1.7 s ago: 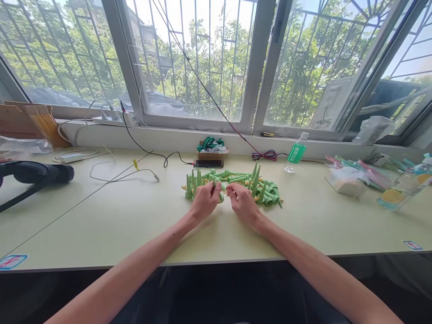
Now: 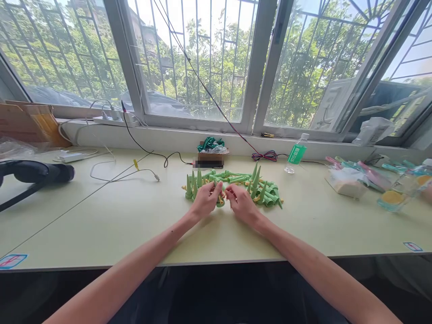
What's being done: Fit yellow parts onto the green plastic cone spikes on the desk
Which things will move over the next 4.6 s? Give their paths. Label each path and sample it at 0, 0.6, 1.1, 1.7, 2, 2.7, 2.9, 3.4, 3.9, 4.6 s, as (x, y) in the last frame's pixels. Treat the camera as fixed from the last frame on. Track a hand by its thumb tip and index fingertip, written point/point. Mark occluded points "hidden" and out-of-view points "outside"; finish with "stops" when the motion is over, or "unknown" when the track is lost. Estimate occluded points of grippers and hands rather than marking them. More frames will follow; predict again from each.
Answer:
right hand: (227, 191)/(226, 197) (227, 191)/(226, 197) (224, 194)/(223, 196) (224, 195)/(224, 201) (224, 195)/(224, 202) (224, 197)/(223, 203) (224, 197)/(222, 203) (224, 197)/(228, 206) stops

